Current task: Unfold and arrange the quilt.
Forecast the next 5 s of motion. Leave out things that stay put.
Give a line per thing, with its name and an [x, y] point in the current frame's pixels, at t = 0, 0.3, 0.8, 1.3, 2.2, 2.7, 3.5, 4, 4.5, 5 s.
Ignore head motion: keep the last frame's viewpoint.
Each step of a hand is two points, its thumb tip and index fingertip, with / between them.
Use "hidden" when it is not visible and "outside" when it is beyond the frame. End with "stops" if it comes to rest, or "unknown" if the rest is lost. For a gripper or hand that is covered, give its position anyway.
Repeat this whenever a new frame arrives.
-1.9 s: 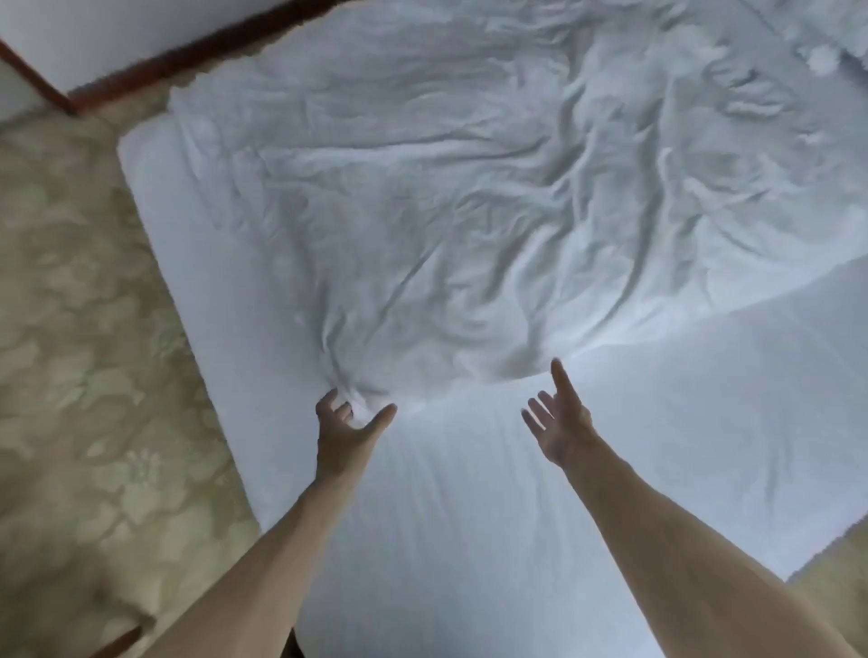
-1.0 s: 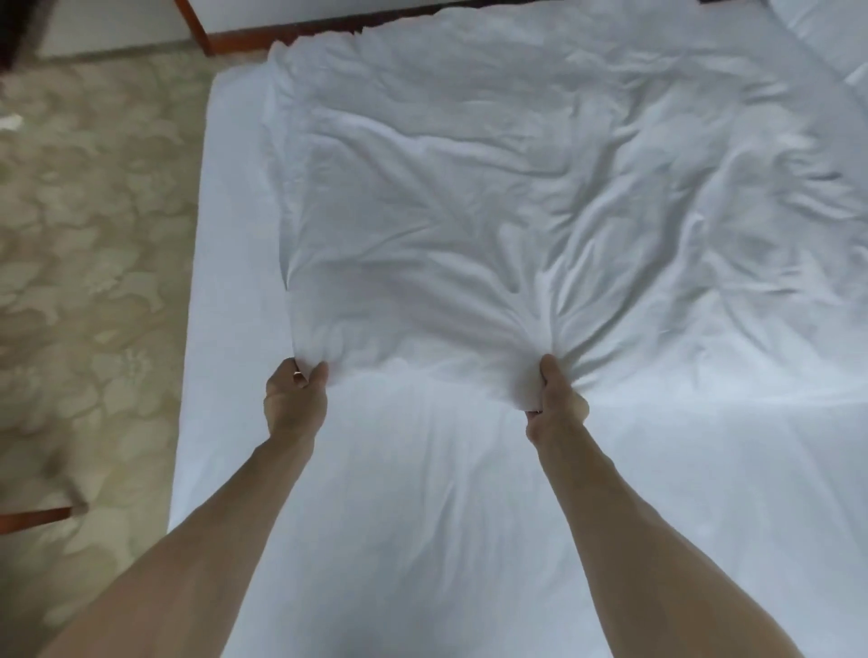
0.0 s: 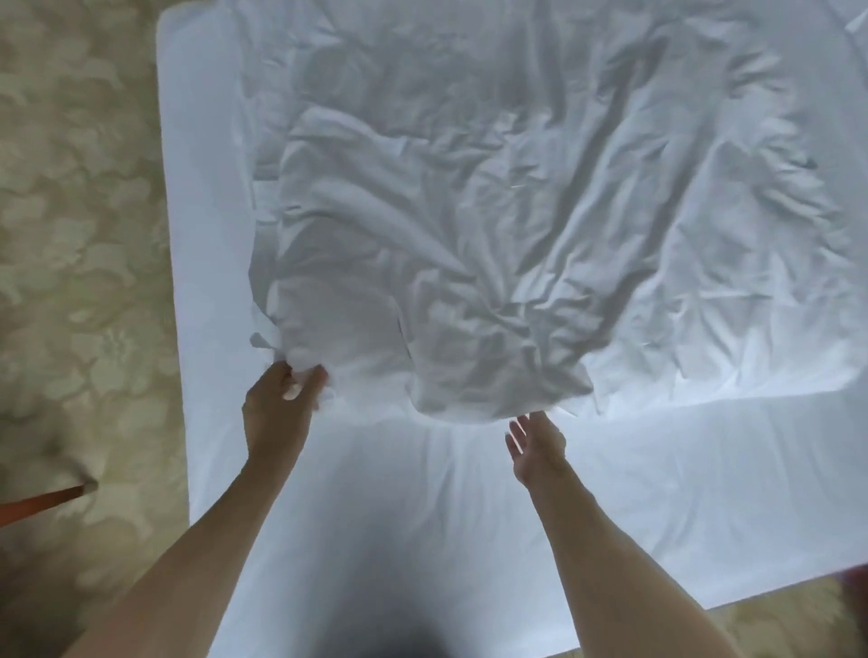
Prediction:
white quilt: [536, 197] [524, 210] [514, 213] [466, 289] [555, 286] [603, 307] [803, 537] [683, 410] [630, 422] outside
left hand: [321, 372]/[312, 390] [341, 431]/[314, 430] [296, 455]/[287, 465] [187, 534]/[192, 516] [532, 538]/[523, 531] [546, 459]/[520, 445] outside [537, 621]/[543, 620] [506, 581]/[507, 571] outside
right hand: [521, 404]/[520, 405] [469, 358]/[475, 346] [526, 410]/[519, 402] [554, 526]/[557, 550] [695, 516]/[699, 502] [666, 390]/[643, 382] outside [693, 549]/[690, 534] [675, 528]/[669, 500] outside

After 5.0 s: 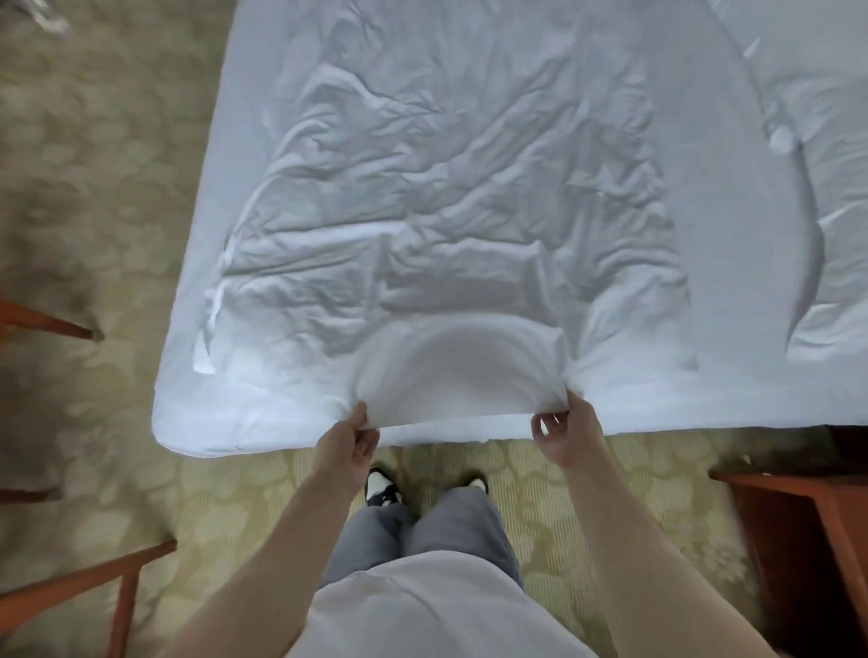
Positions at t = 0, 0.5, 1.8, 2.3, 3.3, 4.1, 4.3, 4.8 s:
white quilt: [461, 197] [495, 209] [661, 189] [627, 136] [718, 225] [805, 297] [480, 254] [480, 254]
left hand: [371, 408]/[368, 412] [385, 416]/[379, 424] [663, 343]/[670, 348] [666, 164]/[650, 175] [837, 494]/[781, 412] [852, 412]/[840, 411] [785, 447]/[773, 446] [537, 511]/[529, 508]
right hand: [550, 391]/[550, 387] [588, 389]/[589, 396] [732, 369]/[718, 361] [693, 257]/[693, 241] outside outside outside [650, 495]/[647, 479]

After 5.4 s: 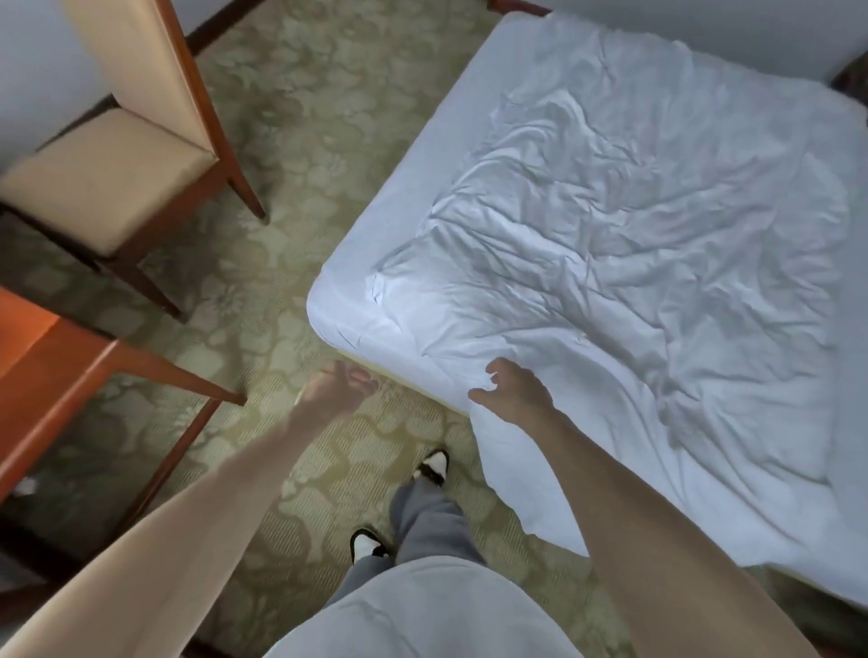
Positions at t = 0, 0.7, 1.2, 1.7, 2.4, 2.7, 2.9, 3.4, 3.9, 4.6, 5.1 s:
white quilt: [637, 278] [637, 278] [574, 312] [630, 264] [594, 256] [626, 228] [643, 217] [648, 239] [600, 252] [535, 289] [537, 261]
left hand: [374, 384]/[371, 383] [377, 311]/[360, 308] [362, 309]/[350, 304] [431, 250]/[423, 229] [399, 285]/[406, 280] [446, 202]/[455, 230] [522, 217]/[537, 220] [539, 275]/[537, 233] [459, 331]/[427, 324] [273, 352]/[266, 350] [263, 314]/[243, 311]
right hand: [472, 391]/[489, 372] [449, 351]/[467, 324] [469, 351]/[471, 335] [616, 275]/[613, 267] [544, 285]/[540, 286] [640, 289]/[622, 294] [685, 276]/[674, 298] [725, 283]/[704, 287] [590, 293]/[581, 291] [421, 397]/[434, 386] [396, 348]/[414, 341]

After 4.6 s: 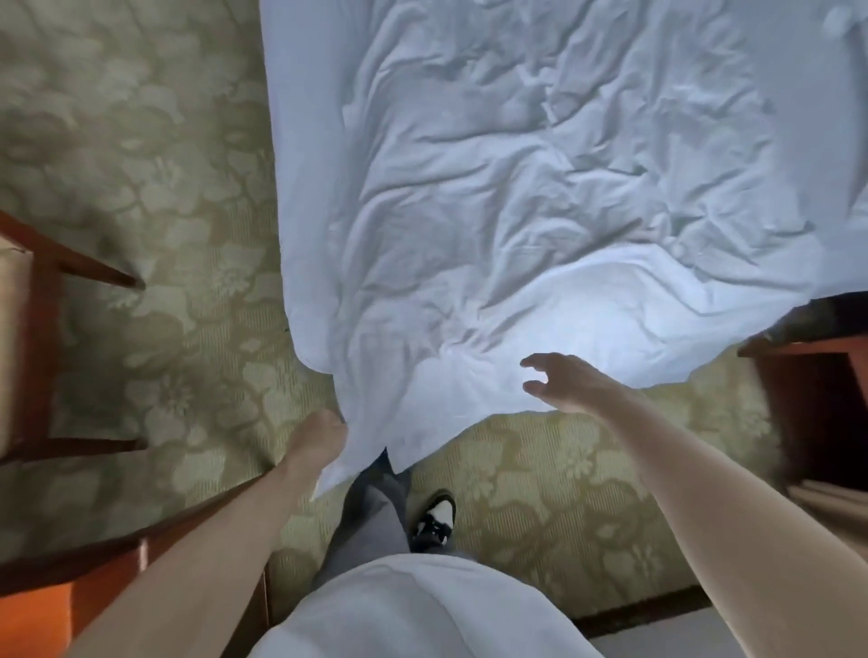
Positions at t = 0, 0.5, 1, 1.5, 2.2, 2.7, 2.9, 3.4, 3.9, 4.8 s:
white quilt: [556, 204] [578, 179] [529, 121] [529, 121] [604, 129] [691, 100] [683, 86] [715, 57] outside [609, 66]
left hand: [334, 433]/[331, 439] [313, 411]/[298, 428] [332, 259]/[319, 267] [365, 250]/[345, 267] [535, 172]/[533, 181] [782, 177]/[703, 183] [819, 174]/[772, 168] outside outside outside
right hand: [528, 381]/[523, 359] [499, 357]/[498, 335] [433, 245]/[446, 234] [441, 270]/[457, 266] [497, 232]/[507, 238] [805, 110]/[822, 124] [843, 96]/[860, 111] outside outside outside

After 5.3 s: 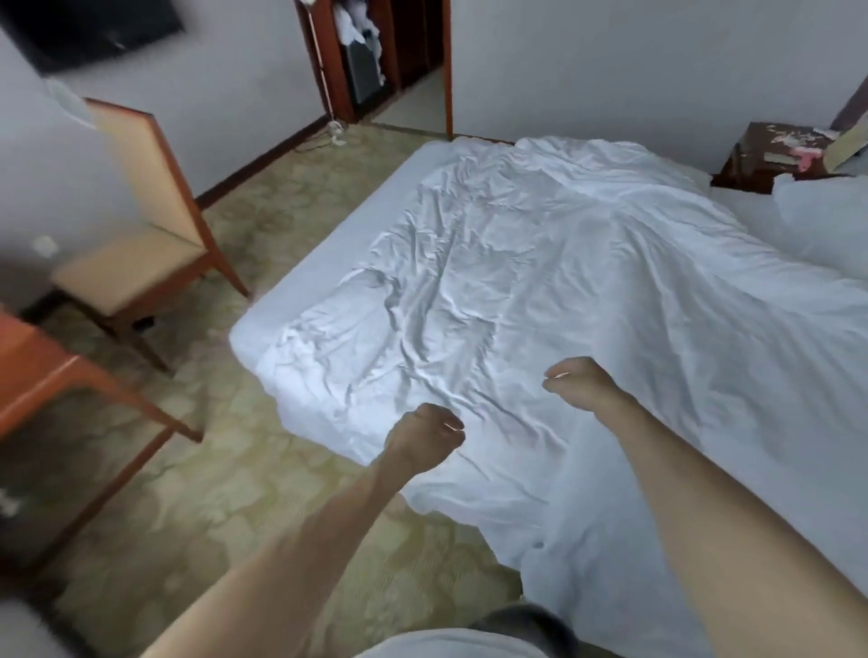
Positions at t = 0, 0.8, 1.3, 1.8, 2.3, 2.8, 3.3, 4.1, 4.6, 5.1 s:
white quilt: [597, 326] [597, 326] [597, 326] [597, 326] [597, 326] [597, 326] [392, 291] [370, 206] [290, 162] [496, 297]
left hand: [459, 434]/[462, 429] [226, 263]/[221, 260] [271, 216]/[273, 215] [275, 245]/[290, 246] [267, 277]/[286, 279] [303, 279]/[329, 281] [328, 303]/[347, 310] [289, 238]/[284, 246] [238, 196]/[229, 201] [264, 202]/[258, 199]
right hand: [545, 384]/[544, 378] [303, 252]/[307, 251] [331, 221]/[337, 222] [306, 287]/[316, 292] [265, 348]/[280, 360] [273, 316]/[286, 330] [282, 324]/[292, 342] [223, 307]/[231, 297] [177, 256]/[177, 256] [194, 258]/[204, 269]

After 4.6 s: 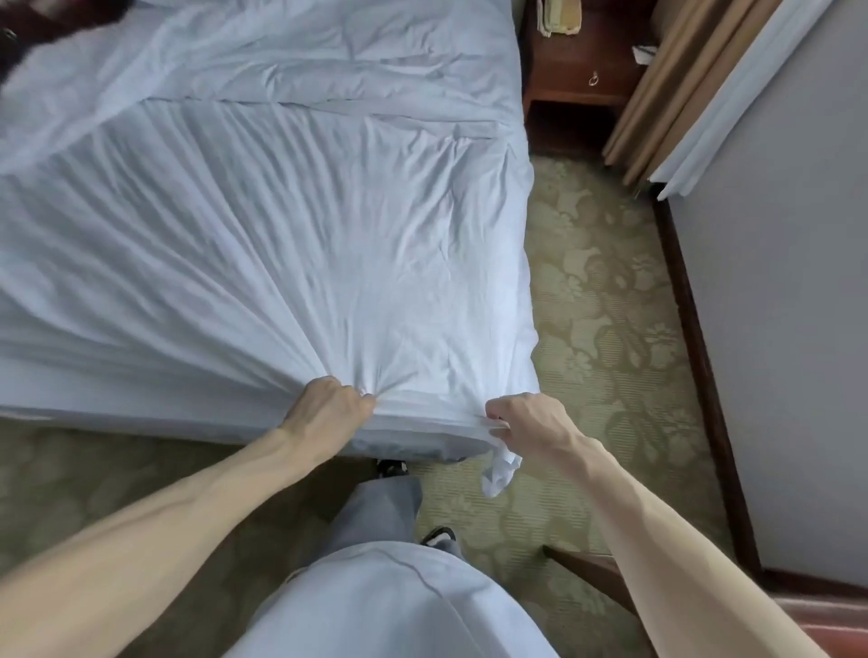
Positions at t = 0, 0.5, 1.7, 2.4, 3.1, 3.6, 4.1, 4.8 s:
white quilt: [298, 217] [288, 230] [288, 230] [79, 221] outside outside [287, 241] [287, 241]
left hand: [304, 438]/[337, 430] [264, 447]/[263, 457] outside outside outside outside outside [87, 424]/[91, 405]
right hand: [500, 424]/[500, 425] [471, 436]/[471, 427] [46, 318]/[65, 302] [24, 326]/[37, 304] outside outside outside [143, 532]/[154, 524]

